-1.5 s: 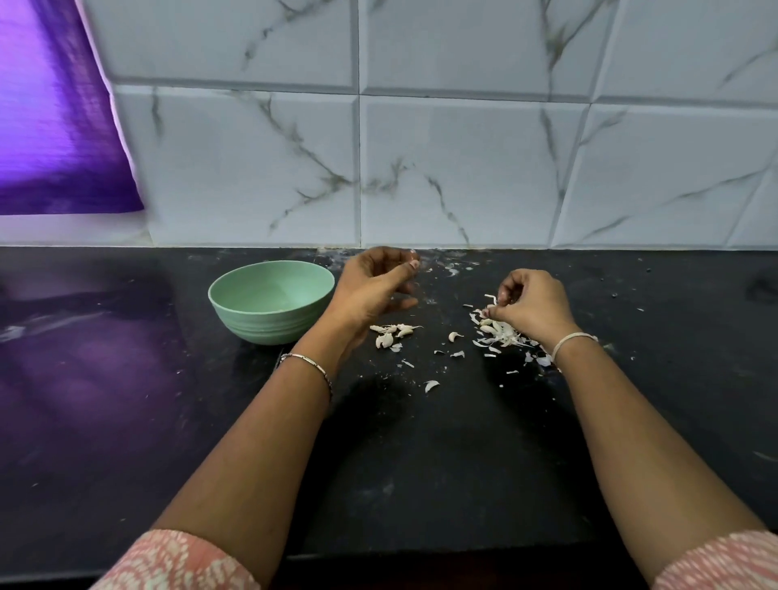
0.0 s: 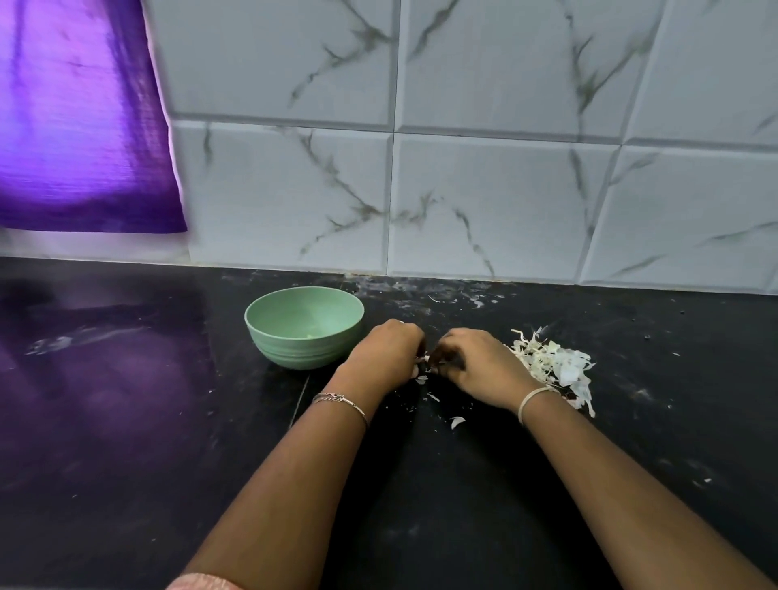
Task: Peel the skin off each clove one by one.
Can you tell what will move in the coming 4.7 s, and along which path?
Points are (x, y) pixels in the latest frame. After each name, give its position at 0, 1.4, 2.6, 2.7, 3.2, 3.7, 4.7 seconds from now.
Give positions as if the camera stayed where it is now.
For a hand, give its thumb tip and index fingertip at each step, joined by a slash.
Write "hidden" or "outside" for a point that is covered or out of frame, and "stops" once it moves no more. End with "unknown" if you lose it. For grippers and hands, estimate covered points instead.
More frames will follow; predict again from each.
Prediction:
small garlic clove: hidden (445, 327) (461, 392) (458, 396) (455, 400) (456, 387) (447, 386)
left hand: (411, 361)/(421, 349) (438, 332)/(442, 326) (426, 362)/(438, 364) (422, 356)/(436, 359) (434, 361)/(440, 360) (430, 336)/(438, 333) (419, 297)/(417, 305)
right hand: (437, 366)/(430, 359) (452, 327)/(442, 311) (455, 386)/(468, 389) (453, 388)/(467, 393) (453, 396)/(464, 396) (460, 386)/(465, 386) (448, 388)/(457, 396)

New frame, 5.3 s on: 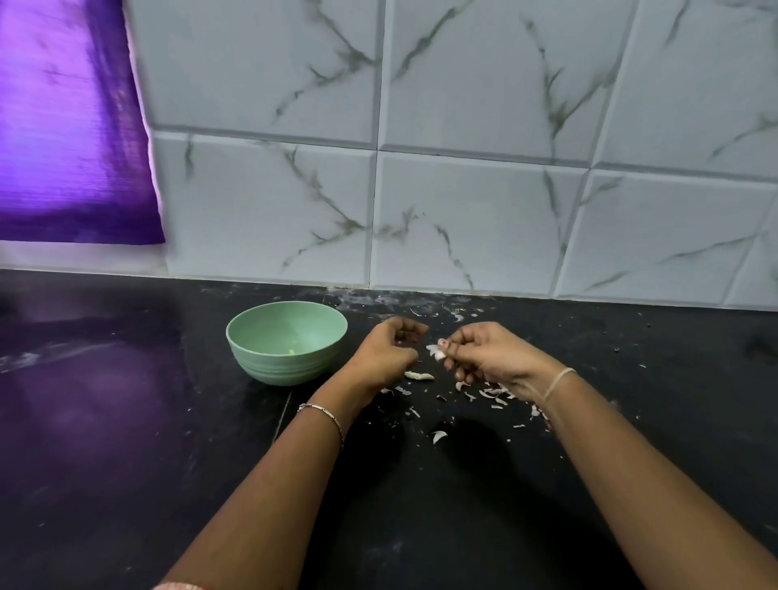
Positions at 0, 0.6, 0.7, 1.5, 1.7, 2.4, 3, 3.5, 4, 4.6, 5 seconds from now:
small garlic clove: (435, 352) (449, 345) (448, 345) (438, 351) (451, 344) (443, 354) (446, 351) (443, 336) (446, 348) (447, 355) (447, 357)
left hand: (411, 357)/(425, 333) (442, 346)/(443, 343) (441, 343)/(442, 343) (435, 347)/(436, 344) (445, 345)/(443, 345) (446, 351)/(445, 344) (450, 357)/(444, 349) (447, 338)/(444, 333) (447, 347)/(460, 347) (444, 358)/(447, 351) (445, 359)/(454, 351)
right hand: (435, 346)/(443, 354) (452, 335)/(448, 348) (450, 335)/(449, 348) (518, 320)/(513, 333) (512, 349)/(517, 341) (446, 345)/(447, 352) (450, 346)/(448, 348) (484, 349)/(479, 354) (519, 359)/(523, 355) (456, 362)/(455, 360) (455, 363)/(451, 360)

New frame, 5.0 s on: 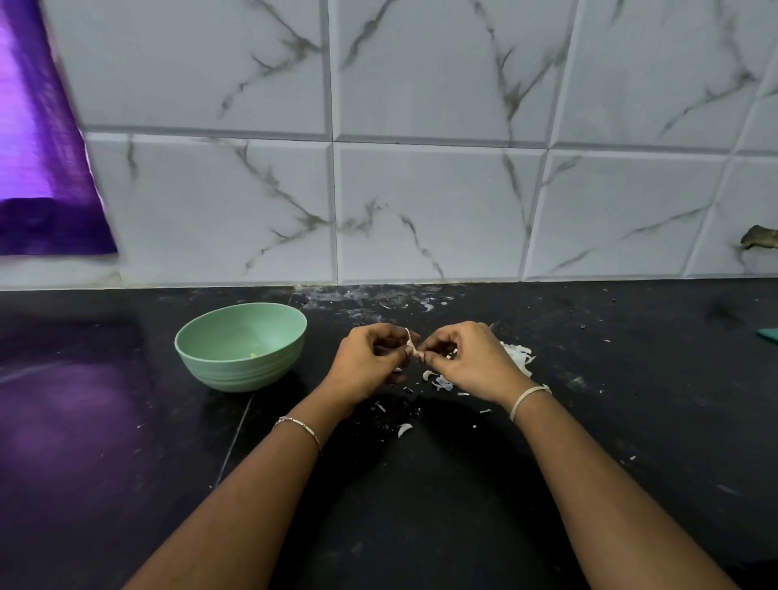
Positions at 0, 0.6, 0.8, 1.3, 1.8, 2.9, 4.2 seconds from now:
right hand: (419, 353)/(416, 351) (417, 347)/(412, 346) (415, 345)/(409, 344) (414, 345)/(410, 344) (415, 347)/(411, 344) (416, 337)/(416, 337) (411, 323)/(414, 349)

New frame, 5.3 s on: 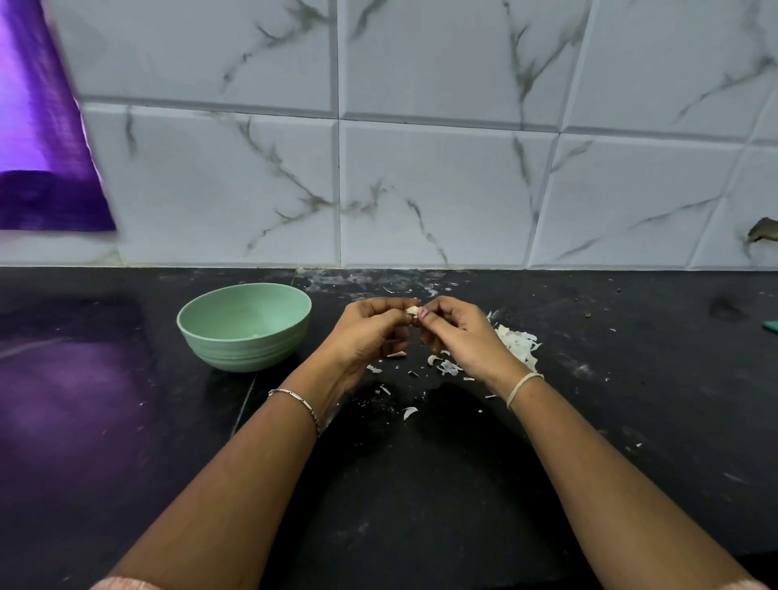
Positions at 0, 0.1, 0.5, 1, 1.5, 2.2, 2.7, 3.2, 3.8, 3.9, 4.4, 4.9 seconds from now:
small garlic clove: (413, 311) (414, 312) (416, 320) (422, 324) (428, 324) (428, 320) (428, 319) (430, 319) (422, 316) (420, 314) (423, 317) (416, 317)
left hand: (412, 317)/(420, 306) (418, 313)/(421, 308) (417, 322)/(424, 313) (422, 333)/(430, 317) (428, 333)/(428, 315) (428, 329)/(431, 317) (426, 327)/(434, 314) (427, 327)/(435, 314) (420, 318)/(425, 312) (418, 314)/(423, 313) (416, 314)/(422, 318) (407, 317)/(414, 318)
right hand: (419, 308)/(416, 323) (421, 311)/(416, 324) (425, 315)/(424, 319) (487, 327)/(475, 318) (426, 323)/(431, 327) (429, 323)/(435, 328) (427, 322)/(438, 326) (427, 324)/(440, 326) (423, 331)/(430, 318) (421, 333)/(426, 307) (421, 328)/(423, 313) (420, 326)/(421, 316)

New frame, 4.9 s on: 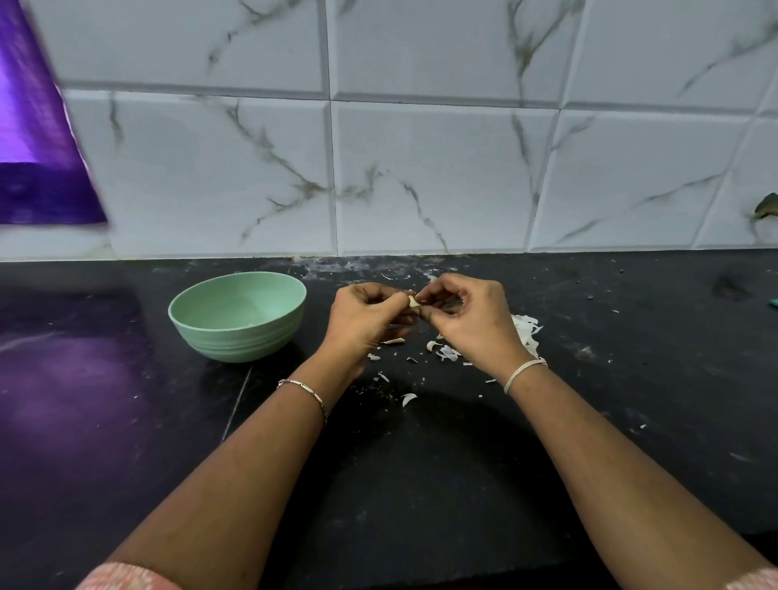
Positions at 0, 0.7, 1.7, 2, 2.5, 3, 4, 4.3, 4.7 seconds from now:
small garlic clove: (413, 302) (414, 295) (412, 293) (411, 291) (409, 293) (413, 291) (468, 277) (483, 281) (481, 281)
left hand: (404, 302)/(411, 303) (408, 291)/(414, 295) (403, 290)/(411, 292) (412, 293)/(408, 291) (406, 299)/(409, 292) (406, 291)/(411, 291) (397, 295)/(408, 296) (443, 305)/(438, 301) (446, 307)/(460, 301)
right hand: (418, 311)/(418, 301) (422, 305)/(421, 293) (420, 301)/(421, 289) (419, 296)/(415, 285) (410, 297)/(418, 292) (416, 289)/(418, 295) (468, 280)/(471, 271) (477, 288)/(480, 276) (483, 285)/(478, 279)

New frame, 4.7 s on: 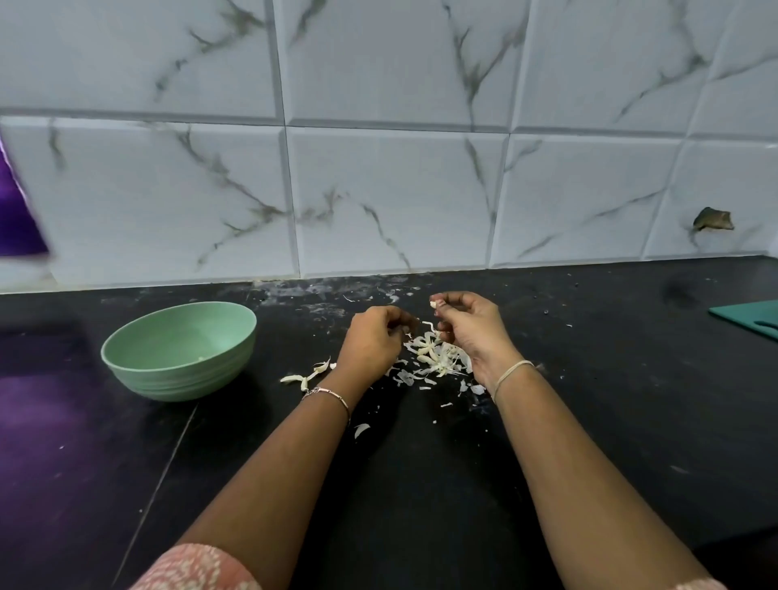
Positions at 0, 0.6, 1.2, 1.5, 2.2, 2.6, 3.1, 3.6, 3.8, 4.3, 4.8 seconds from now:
small garlic clove: (435, 303) (378, 295) hidden hidden hidden hidden hidden hidden hidden hidden hidden
thin papery garlic sliver: hidden hidden (318, 370) (318, 370) (332, 367) (337, 347) (346, 369) (342, 362) (362, 343) hidden hidden
left hand: (403, 330)/(417, 323) (381, 298)/(380, 292) (204, 327)/(210, 329) (204, 312)/(218, 307) (320, 364)/(311, 357) (333, 344)/(324, 348) (349, 347)/(346, 353) (348, 346)/(344, 343) (379, 324)/(360, 325) (412, 315)/(403, 313) (334, 323)/(340, 318)
right hand: (438, 307)/(432, 302) (396, 319)/(391, 321) (371, 349)/(375, 330) (359, 351)/(359, 339) (342, 358)/(340, 349) (353, 347)/(337, 336) (345, 345)/(351, 342) (357, 409)/(359, 400) (357, 419)/(357, 411) (361, 410)/(355, 404) (365, 404)/(364, 401)

